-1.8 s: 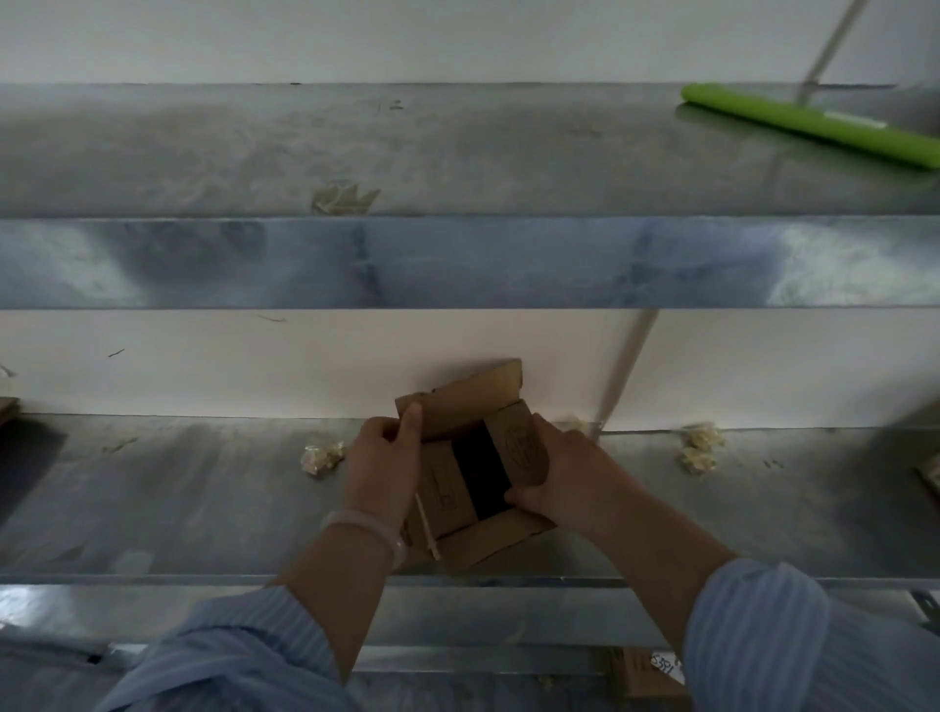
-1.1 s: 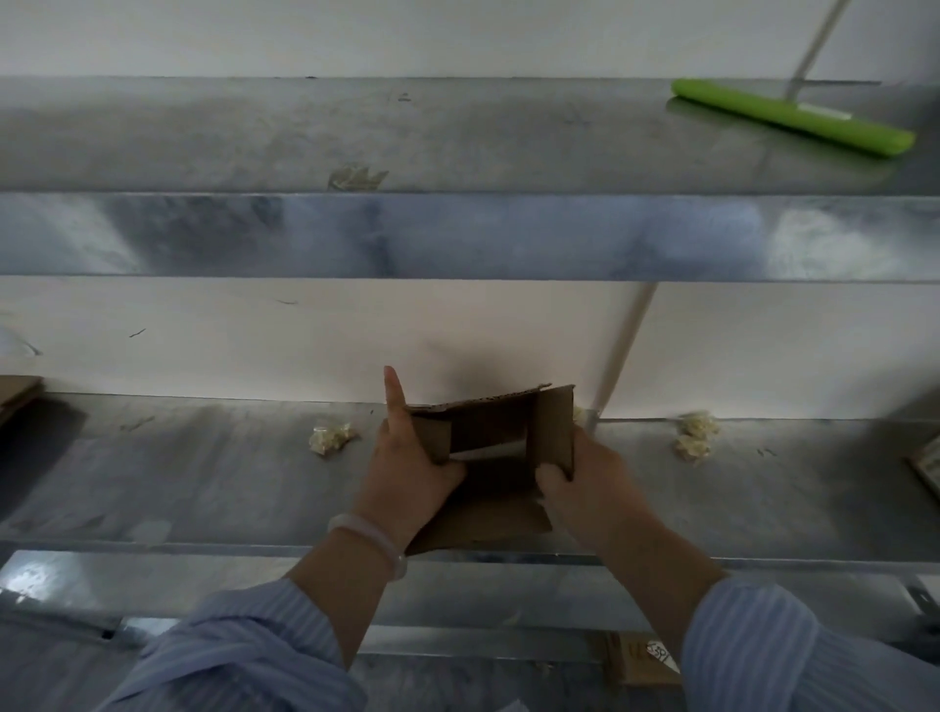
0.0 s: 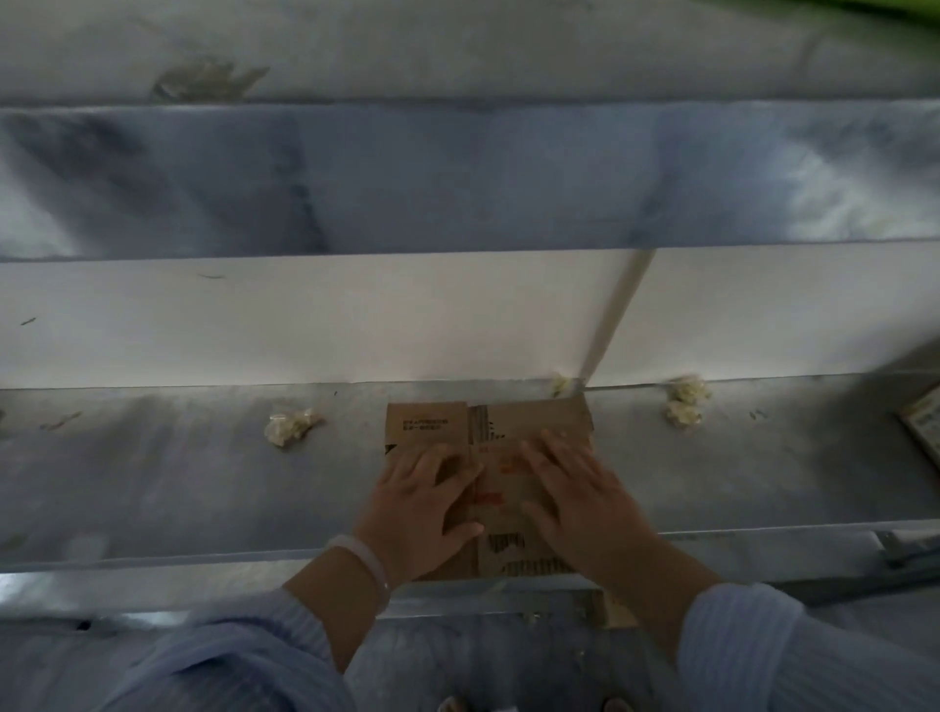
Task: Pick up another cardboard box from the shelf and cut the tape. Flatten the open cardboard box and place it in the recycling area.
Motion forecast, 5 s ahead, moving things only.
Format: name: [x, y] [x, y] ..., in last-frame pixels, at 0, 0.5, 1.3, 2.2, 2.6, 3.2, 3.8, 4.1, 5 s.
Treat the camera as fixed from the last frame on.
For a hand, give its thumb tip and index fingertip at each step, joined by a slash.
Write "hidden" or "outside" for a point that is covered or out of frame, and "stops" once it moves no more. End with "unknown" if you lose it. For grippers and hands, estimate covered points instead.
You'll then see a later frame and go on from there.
cardboard box with red print: [491, 487] [489, 491] [415, 559] outside outside outside outside stops
left hand: [480, 527]/[470, 473] [489, 527]/[471, 442] [303, 640]/[270, 664] outside outside outside outside outside outside
right hand: [523, 499]/[527, 447] [518, 506]/[526, 443] [505, 560]/[525, 547] outside outside outside outside unknown

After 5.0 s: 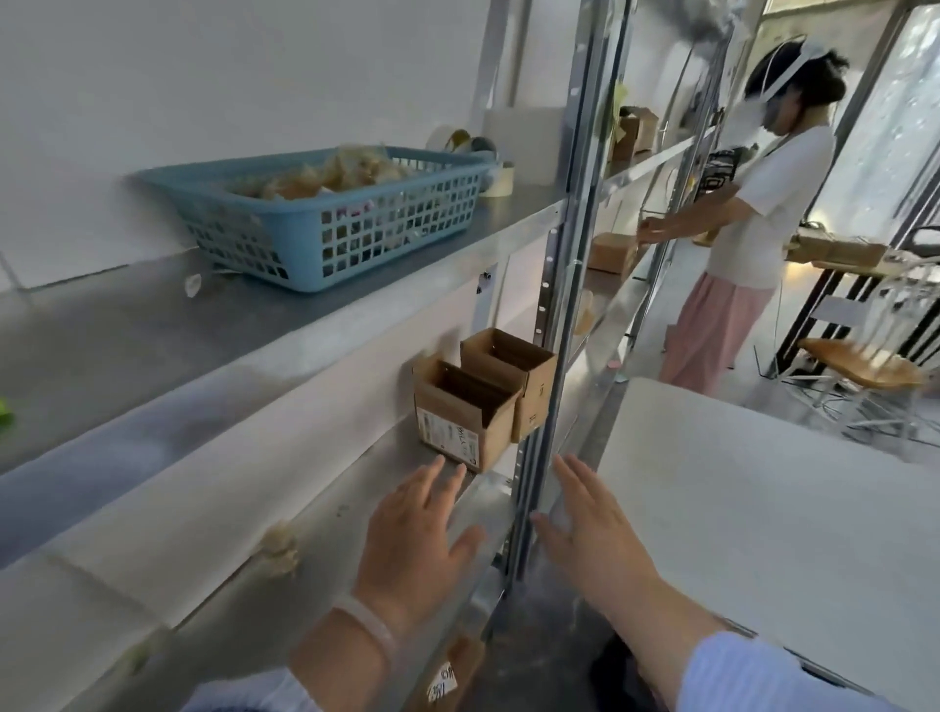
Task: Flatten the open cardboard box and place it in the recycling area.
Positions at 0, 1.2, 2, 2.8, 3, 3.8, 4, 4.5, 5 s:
small cardboard box with white label: [464, 415] [415, 472] outside outside outside outside outside outside outside
left hand: [482, 517]/[460, 452] [354, 486]/[364, 476] outside outside outside outside outside outside outside
right hand: [533, 505]/[555, 444] [461, 405]/[447, 389] [161, 650]/[163, 577] outside/[80, 709] outside outside outside outside outside

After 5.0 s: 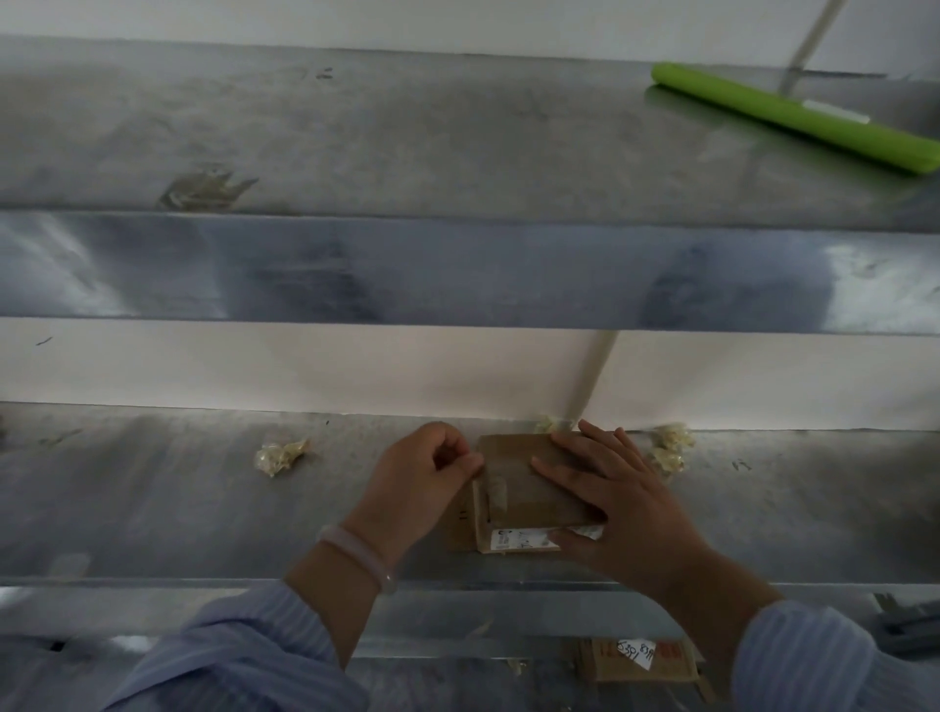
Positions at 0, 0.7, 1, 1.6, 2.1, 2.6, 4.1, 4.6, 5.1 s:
small cardboard box with white label: [532, 492] [534, 492] [533, 492] [534, 492] [546, 494] [567, 499] [579, 498] stops
left hand: [479, 460]/[469, 460] [495, 480]/[492, 479] [458, 432]/[460, 441] [487, 441]/[487, 434] [485, 429]/[504, 404] [574, 482]/[565, 434] [567, 487]/[558, 446] stops
right hand: [551, 531]/[534, 451] [549, 527]/[531, 448] [549, 530]/[535, 449] [549, 529]/[532, 448] [589, 495]/[575, 420] [635, 486]/[618, 459] [618, 457]/[620, 465] [634, 491]/[635, 508] [644, 491]/[645, 501]

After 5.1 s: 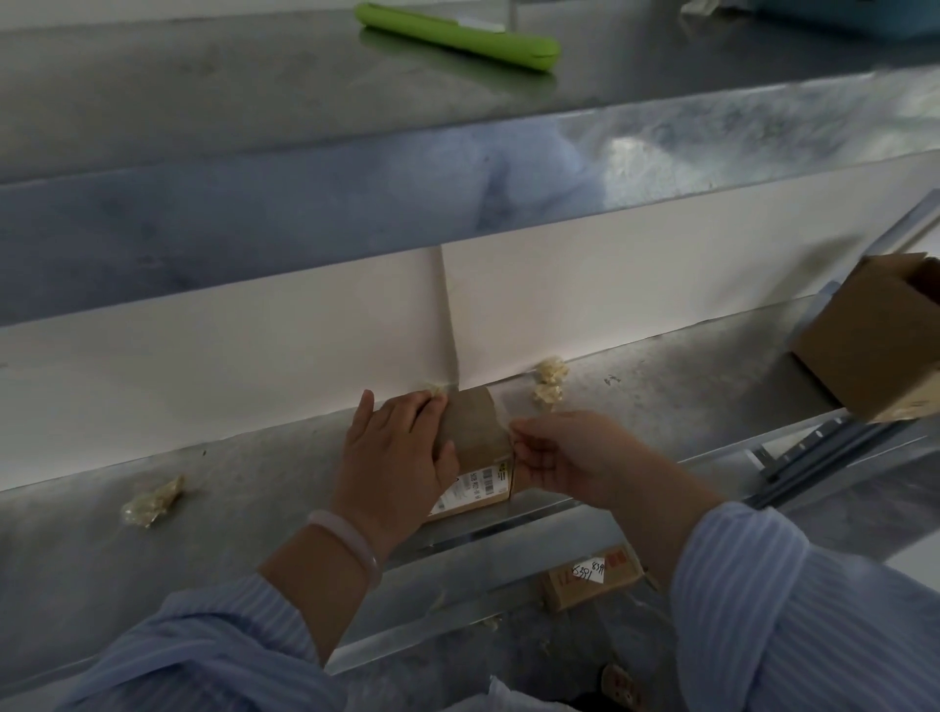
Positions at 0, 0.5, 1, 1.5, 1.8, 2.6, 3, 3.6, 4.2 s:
scrap of clear tape: hidden hidden hidden hidden hidden hidden hidden [529, 375] [515, 411]
right hand: [509, 426]/[509, 435] [515, 441]/[522, 460] [511, 456]/[510, 465] [517, 447]/[515, 458] [514, 437]/[513, 450] [516, 426]/[510, 412] [500, 405]/[508, 413] [528, 396]/[517, 387] [507, 417]/[497, 402]

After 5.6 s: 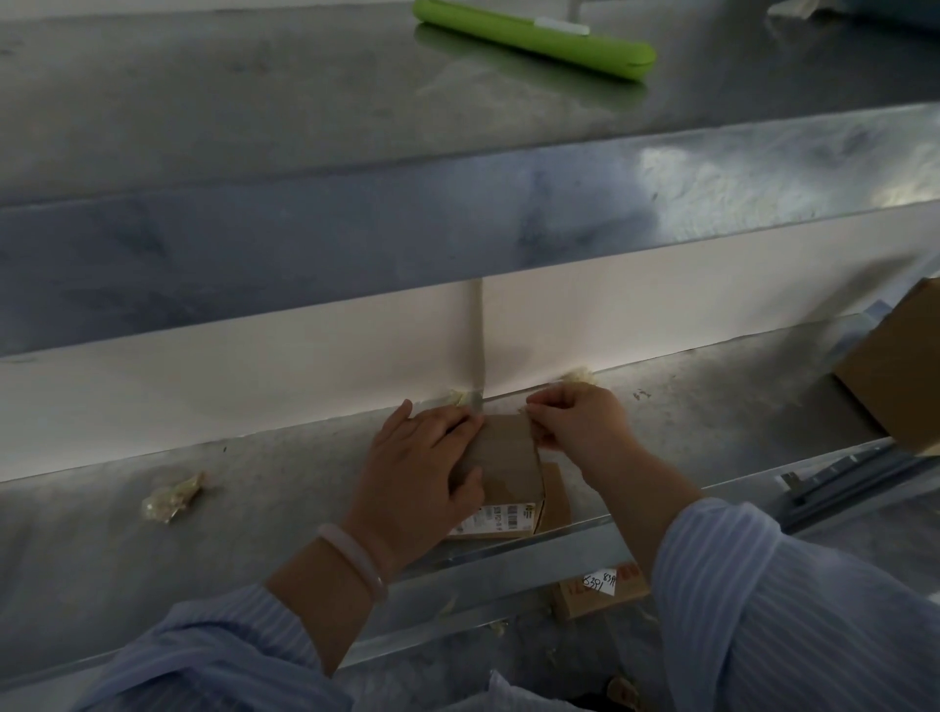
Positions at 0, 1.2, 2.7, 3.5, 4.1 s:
small cardboard box with white label: [489, 474] [491, 477] [446, 482] [421, 490] [440, 479]
scrap of clear tape: [529, 407] [593, 408] hidden [527, 432] hidden
thin sliver of tape: hidden hidden hidden [332, 435] [293, 455]
left hand: [478, 469]/[476, 421] [479, 470]/[478, 417] [374, 438]/[382, 431] [319, 432]/[316, 436] [402, 474]/[406, 444]
right hand: [528, 409]/[531, 404] [612, 413]/[599, 407] [440, 447]/[437, 399] [403, 527]/[398, 427] [452, 491]/[469, 408]

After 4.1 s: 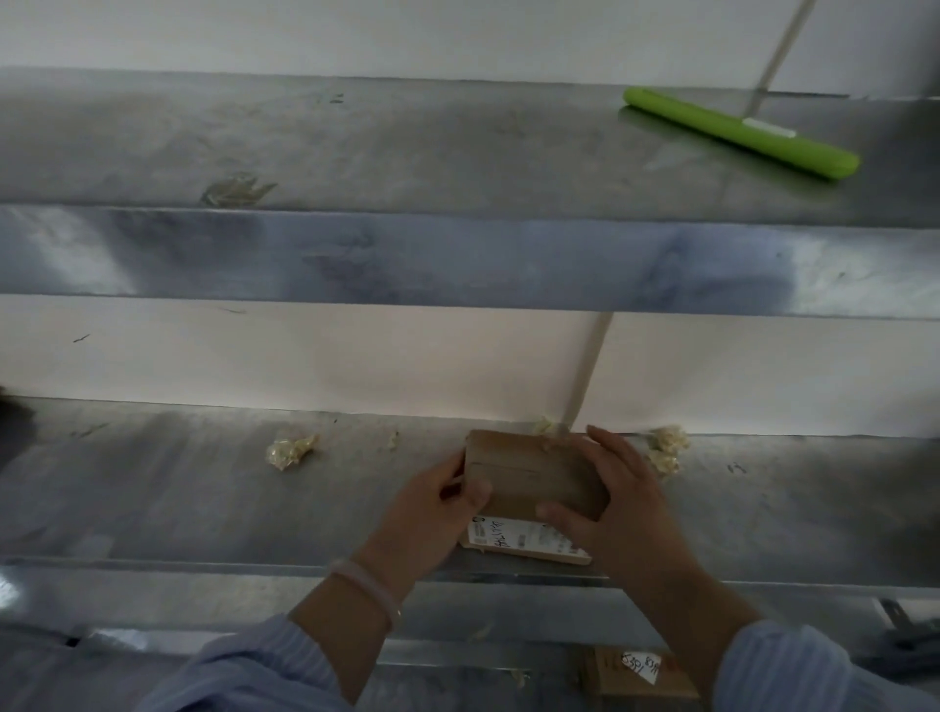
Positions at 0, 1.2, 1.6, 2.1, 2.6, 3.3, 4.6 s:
small cardboard box with white label: [529, 493] [535, 443] [536, 507] [542, 513] [541, 499] [574, 488] [534, 477]
left hand: [496, 478]/[504, 453] [461, 430]/[461, 414] [492, 499]/[483, 446] [485, 504]/[483, 454] [465, 478]/[483, 450] [545, 521]/[502, 461] [511, 476]/[494, 451]
right hand: [538, 506]/[565, 435] [553, 468]/[538, 418] [535, 510]/[526, 476] [539, 533]/[531, 503] [546, 513]/[537, 485] [569, 511]/[556, 444] [554, 507]/[556, 435]

